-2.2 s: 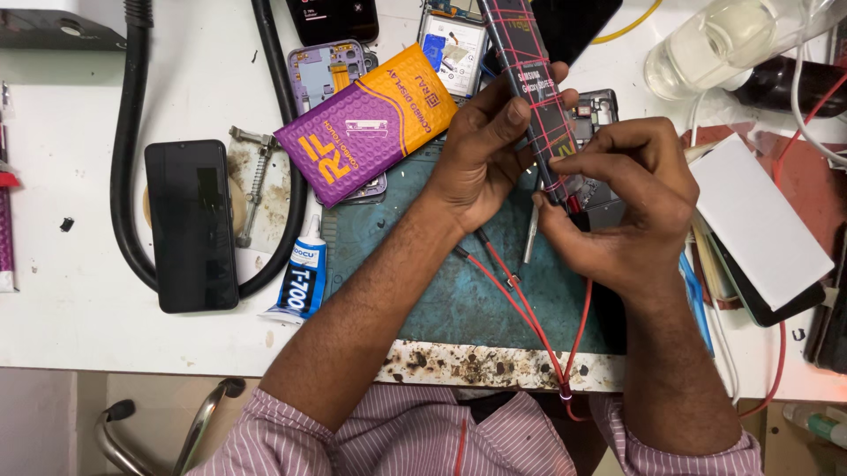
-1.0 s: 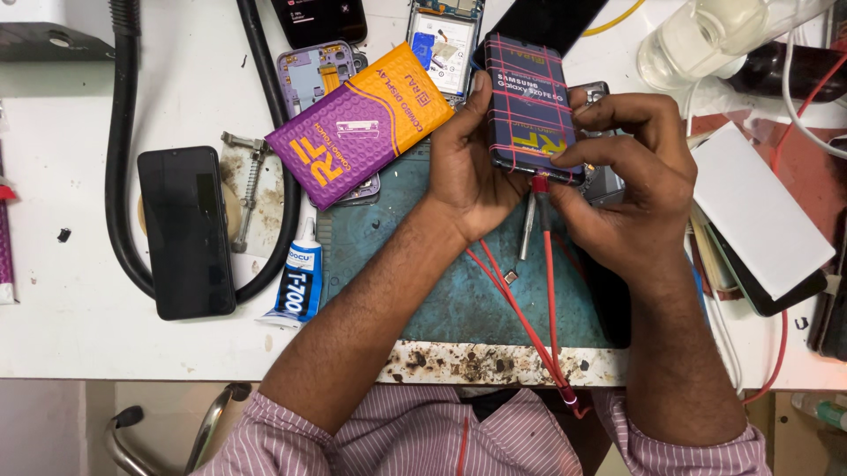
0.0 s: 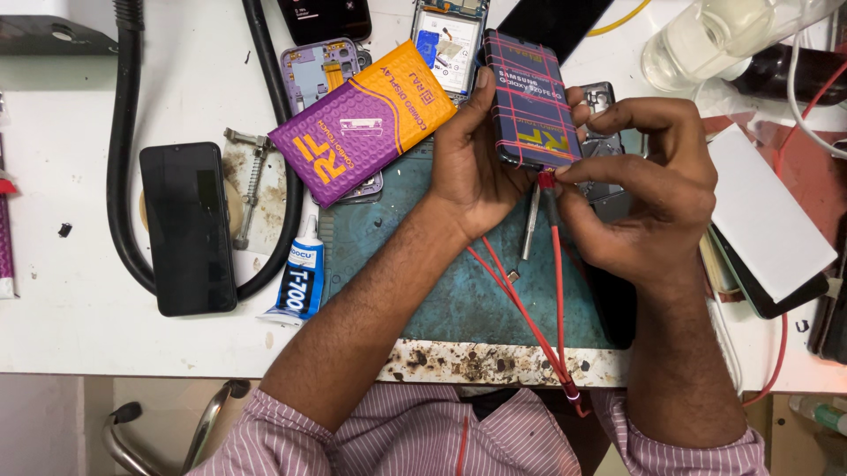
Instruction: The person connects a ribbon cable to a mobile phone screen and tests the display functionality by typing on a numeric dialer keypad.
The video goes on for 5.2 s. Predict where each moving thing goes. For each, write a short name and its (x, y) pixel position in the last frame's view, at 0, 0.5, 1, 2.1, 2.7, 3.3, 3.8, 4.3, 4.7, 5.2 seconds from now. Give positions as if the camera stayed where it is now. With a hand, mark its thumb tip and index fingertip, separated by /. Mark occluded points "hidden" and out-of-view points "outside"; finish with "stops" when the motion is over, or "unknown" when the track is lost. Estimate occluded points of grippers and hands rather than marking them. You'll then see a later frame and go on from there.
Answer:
red multi-head charging cable: (560, 304) (564, 304) (565, 304) (567, 305) (568, 305) (549, 305) (543, 306) (541, 307) (541, 307) (553, 306)
left hand: (471, 71)/(550, 71) (469, 70)/(546, 71) (474, 73)/(545, 69) (476, 73)/(545, 72) (477, 74)/(545, 73) (464, 70)/(555, 78) (466, 72)/(553, 76) (464, 70)/(561, 84) (463, 71)/(561, 84) (476, 73)/(554, 77)
right hand: (571, 189)/(567, 167) (564, 181)/(579, 140) (562, 182)/(563, 156) (562, 182)/(559, 152) (556, 183)/(555, 157) (544, 177)/(572, 149) (535, 181)/(563, 161) (533, 183)/(578, 162) (536, 182)/(579, 161) (550, 183)/(564, 156)

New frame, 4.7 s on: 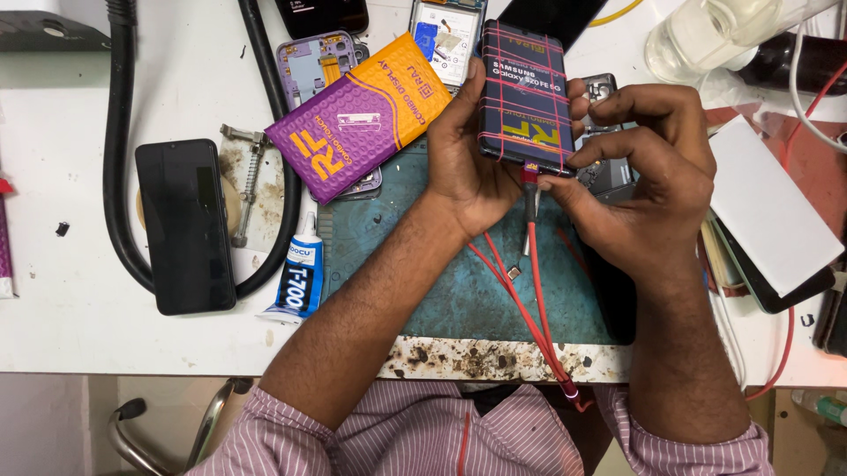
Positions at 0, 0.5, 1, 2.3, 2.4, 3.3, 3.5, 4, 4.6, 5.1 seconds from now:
Samsung phone wrapped in pink rubber bands: (527, 97) (535, 97) (537, 97) (547, 104) (550, 103) (544, 104) (547, 107) (553, 111) (565, 113) (565, 122)
red multi-head charging cable: (541, 304) (554, 304) (562, 303) (563, 323) (563, 322) (571, 324) (567, 324) (566, 324) (554, 324) (541, 328)
left hand: (462, 63)/(563, 77) (476, 65)/(556, 69) (482, 65)/(552, 65) (521, 107)/(526, 41) (525, 109)/(528, 42) (510, 112)/(530, 46) (515, 115)/(531, 47) (526, 127)/(529, 44) (549, 142)/(532, 37) (545, 143)/(536, 37)
right hand: (537, 177)/(581, 156) (551, 178)/(566, 150) (557, 181)/(557, 158) (520, 238)/(557, 164) (524, 225)/(560, 166) (526, 220)/(570, 156) (524, 222)/(574, 137) (524, 228)/(571, 130) (532, 256)/(577, 111) (554, 234)/(585, 113)

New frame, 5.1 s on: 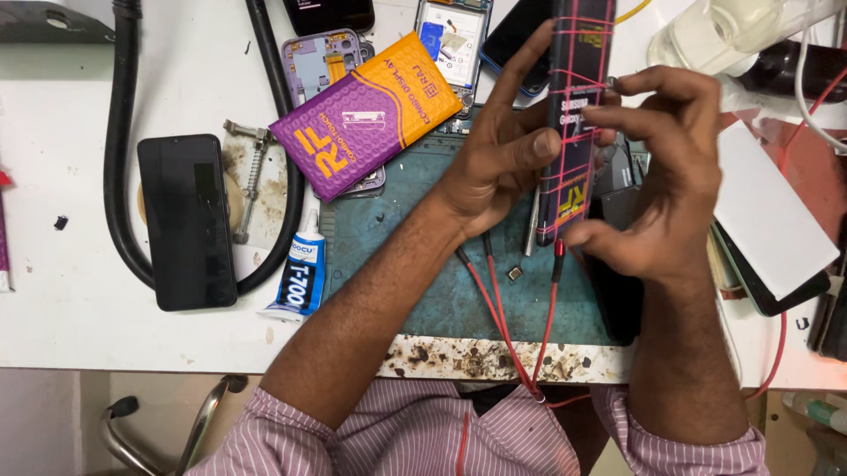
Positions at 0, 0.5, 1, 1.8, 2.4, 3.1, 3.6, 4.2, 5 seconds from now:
Samsung phone wrapped in pink rubber bands: (577, 119) (586, 132) (604, 152) (593, 148) (593, 144) (555, 93) (530, 113) (524, 122) (530, 129)
red multi-head charging cable: (548, 331) (541, 332) (512, 341) (521, 343) (525, 344) (580, 324) (587, 326) (581, 327) (575, 327)
left hand: (557, 142)/(548, 29) (564, 167)/(570, 47) (561, 174)/(597, 62) (559, 183)/(590, 62) (551, 171)/(585, 60) (518, 134)/(559, 40) (526, 95)/(528, 60) (520, 111)/(514, 26) (545, 125)/(542, 83)
right hand: (565, 236)/(598, 110) (592, 206)/(614, 97) (633, 163)/(664, 76) (610, 207)/(621, 113) (764, 111)/(696, 112) (617, 148)/(569, 135) (554, 164)/(562, 124) (557, 182)/(561, 157) (562, 165)/(565, 150)

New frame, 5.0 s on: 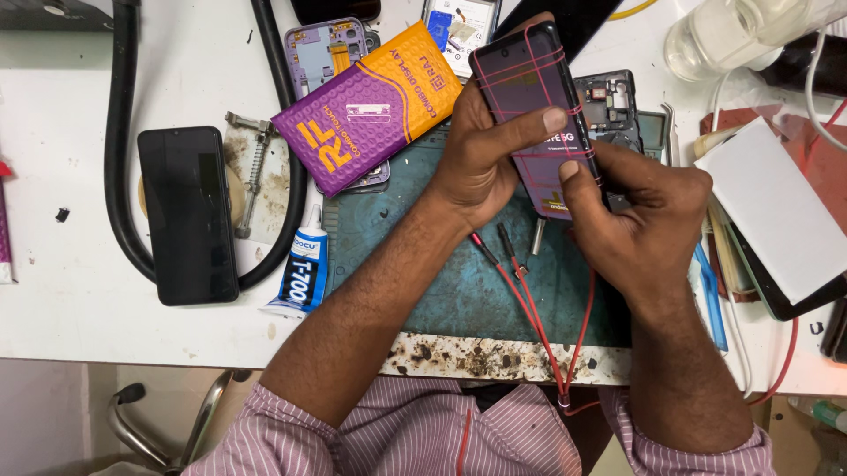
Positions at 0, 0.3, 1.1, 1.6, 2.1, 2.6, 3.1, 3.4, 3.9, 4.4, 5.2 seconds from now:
left hand: (556, 121)/(553, 76) (554, 121)/(550, 46) (565, 141)/(550, 32) (571, 139)/(549, 33) (548, 107)/(562, 78) (551, 107)/(559, 90) (523, 81)/(523, 20) (520, 84)/(516, 29) (508, 79)/(519, 26) (500, 76)/(513, 40) (498, 74)/(526, 27)

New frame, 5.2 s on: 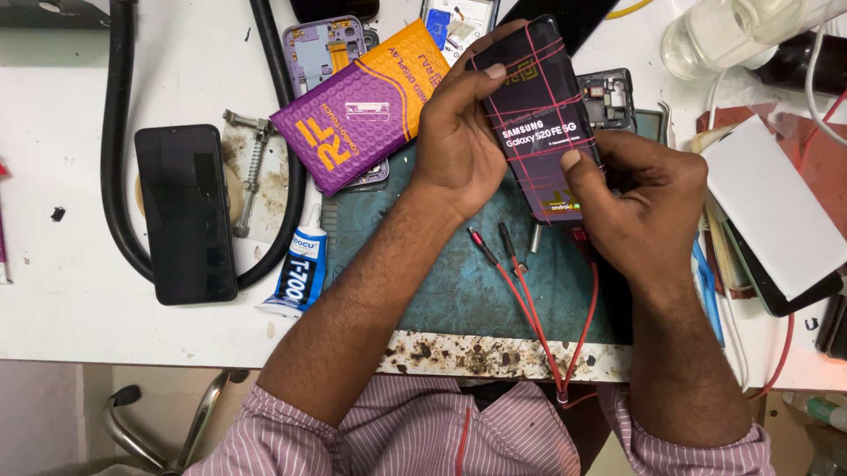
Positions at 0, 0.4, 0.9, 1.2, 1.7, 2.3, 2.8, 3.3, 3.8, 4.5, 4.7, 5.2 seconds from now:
Samsung phone wrapped in pink rubber bands: (540, 123) (573, 100) (605, 79) (607, 80) (606, 80) (607, 81) (606, 81) (605, 82) (603, 85) (609, 90) stops
red multi-head charging cable: (586, 327) (580, 319) (557, 309) (559, 309) (557, 311) (557, 311) (560, 311) (560, 311) (553, 311) (546, 313) stops
left hand: (494, 75)/(521, 29) (504, 68)/(539, 36) (576, 125)/(570, 62) (574, 125)/(572, 63) (569, 128)/(572, 62) (564, 123)/(569, 62) (554, 120)/(569, 64) (552, 126)/(569, 60) (574, 127)/(569, 66) (579, 128)/(573, 66) (576, 130)/(574, 65) (545, 88)/(571, 76)
right hand: (576, 153)/(578, 135) (603, 131)/(590, 140) (617, 126)/(606, 99) (611, 129)/(610, 98) (598, 149)/(602, 102) (614, 139)/(606, 103) (625, 135)/(605, 101) (632, 134)/(608, 98) (631, 129)/(608, 99) (716, 105)/(572, 90) (711, 103)/(567, 95) (717, 100)/(571, 83)

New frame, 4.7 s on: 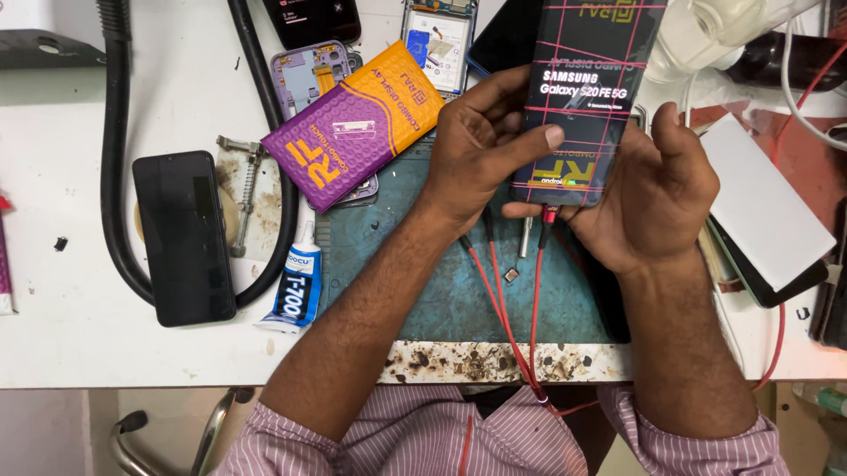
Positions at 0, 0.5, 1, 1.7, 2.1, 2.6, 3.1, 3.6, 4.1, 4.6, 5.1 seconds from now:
Samsung phone wrapped in pink rubber bands: (585, 95) (587, 96) (591, 96) (589, 94) (590, 90) (595, 80) (598, 72) (590, 83) (598, 82) (604, 77) (597, 78)
red multi-head charging cable: (535, 317) (534, 318) (535, 318) (533, 317) (535, 316) (540, 310) (539, 312) (536, 307) (538, 304) (542, 302) (533, 303)
left hand: (555, 135)/(550, 73) (523, 96)/(548, 83) (519, 107)/(552, 75) (518, 109)/(546, 77) (525, 103)/(550, 71) (524, 98)/(544, 76) (532, 88)/(558, 67) (519, 105)/(545, 81) (531, 100)/(560, 73) stops
right hand: (680, 106)/(544, 102) (687, 103)/(547, 90) (672, 103)/(559, 101) (646, 117)/(559, 108) (646, 112)/(565, 101) (654, 97)/(563, 92) (663, 88)/(565, 76) (684, 92)/(561, 78) (701, 80)/(561, 73) (704, 78)/(566, 71) (681, 81)/(567, 75)

